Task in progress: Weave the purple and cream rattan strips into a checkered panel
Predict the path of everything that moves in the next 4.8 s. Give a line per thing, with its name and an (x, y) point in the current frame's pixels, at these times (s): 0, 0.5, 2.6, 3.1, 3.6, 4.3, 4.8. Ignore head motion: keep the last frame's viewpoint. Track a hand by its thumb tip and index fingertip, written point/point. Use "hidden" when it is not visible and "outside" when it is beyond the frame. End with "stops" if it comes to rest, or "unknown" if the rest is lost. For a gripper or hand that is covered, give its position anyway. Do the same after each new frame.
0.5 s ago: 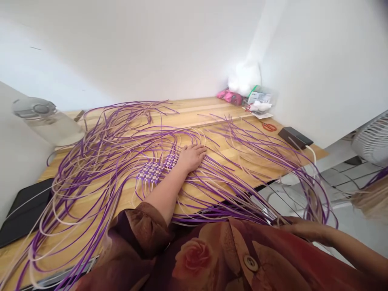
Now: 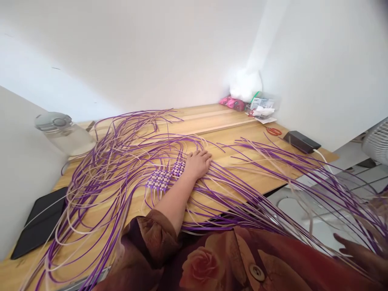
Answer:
purple and cream woven rattan panel: (177, 169) (176, 169) (173, 165) (176, 177) (163, 186) (160, 192) (159, 196)
white charging cable: (325, 160) (345, 172) (361, 183) (333, 182) stops
left hand: (211, 159)/(213, 155) (210, 157)/(211, 154) (202, 156)/(199, 152) (211, 163)/(210, 161) (195, 164)/(192, 163) (202, 169)/(198, 174) (202, 168)/(198, 172)

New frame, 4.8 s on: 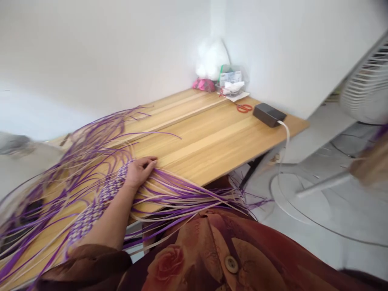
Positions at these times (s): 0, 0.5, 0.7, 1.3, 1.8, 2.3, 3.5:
purple and cream woven rattan panel: (104, 196) (104, 199) (104, 206) (149, 160) (173, 151) (165, 155) (172, 155)
left hand: (157, 162)/(156, 166) (112, 173)/(116, 168) (74, 232)/(79, 219) (142, 167)/(141, 156) (157, 155)/(162, 147) (125, 192)/(135, 189) (144, 151)/(152, 152)

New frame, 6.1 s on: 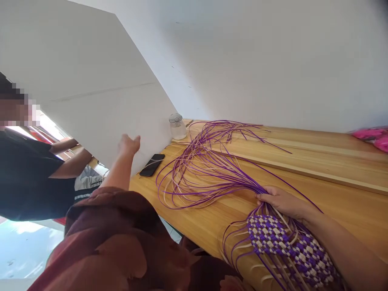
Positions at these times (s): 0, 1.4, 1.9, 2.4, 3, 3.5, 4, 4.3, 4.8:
purple and cream woven rattan panel: (297, 247) (290, 249) (288, 248) (301, 249) (285, 245) (284, 246) (283, 246) (280, 245) (277, 245)
right hand: (255, 196)/(258, 201) (259, 202)/(254, 200) (261, 203)/(256, 201) (270, 192)/(267, 198) (270, 192)/(266, 196) (269, 192)/(269, 197) (270, 194)/(267, 196) (267, 193)/(263, 193) (267, 196)/(264, 196)

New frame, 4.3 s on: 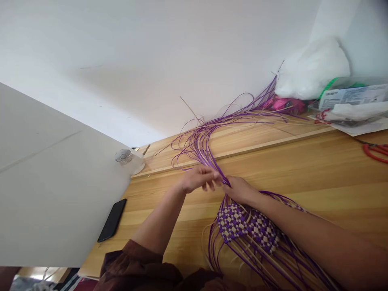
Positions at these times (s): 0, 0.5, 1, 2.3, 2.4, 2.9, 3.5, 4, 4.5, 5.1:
purple and cream woven rattan panel: (249, 226) (246, 228) (247, 232) (247, 222) (247, 224) (244, 230) (245, 230) (242, 220) (218, 208) (223, 211)
left hand: (219, 176)/(219, 181) (220, 146)/(219, 140) (212, 63)/(212, 54) (213, 57)/(214, 40) (214, 69)/(214, 53) (223, 133)/(221, 135) (252, 90)/(252, 97) (209, 214)/(218, 221) (194, 200)/(189, 205) (187, 226)/(180, 212)
right hand: (224, 185)/(223, 186) (225, 188)/(225, 188) (223, 191)/(223, 189) (224, 191)/(222, 188) (224, 191)/(222, 188) (223, 193)/(223, 190) (222, 192)/(222, 189) (218, 183)/(220, 184) (215, 169)/(221, 153) (237, 220)/(227, 196)

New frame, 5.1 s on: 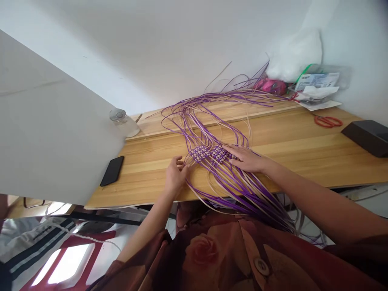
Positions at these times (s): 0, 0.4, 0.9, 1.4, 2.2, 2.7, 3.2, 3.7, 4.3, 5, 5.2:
left hand: (190, 165)/(183, 158) (233, 199)/(237, 186) (242, 229)/(243, 197) (217, 214)/(215, 212) (174, 226)/(179, 221) unknown
right hand: (229, 159)/(222, 146) (226, 166)/(222, 146) (228, 164)/(221, 146) (228, 164)/(220, 146) (225, 164)/(218, 148) (225, 163)/(218, 147) (221, 164)/(216, 146) (248, 150)/(242, 150) (236, 186)/(236, 181) (238, 185)/(234, 172) (229, 186)/(231, 177)

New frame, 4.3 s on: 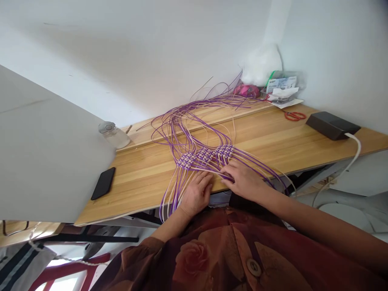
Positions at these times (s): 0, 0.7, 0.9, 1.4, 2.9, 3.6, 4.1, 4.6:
left hand: (210, 185)/(216, 177) (215, 171)/(215, 166) (212, 173)/(213, 165) (213, 172)/(216, 167) (236, 162)/(239, 160) (157, 249)/(156, 252) unknown
right hand: (223, 179)/(224, 175) (224, 177)/(221, 167) (217, 180)/(219, 172) (236, 156)/(240, 155) (228, 147)/(231, 145) stops

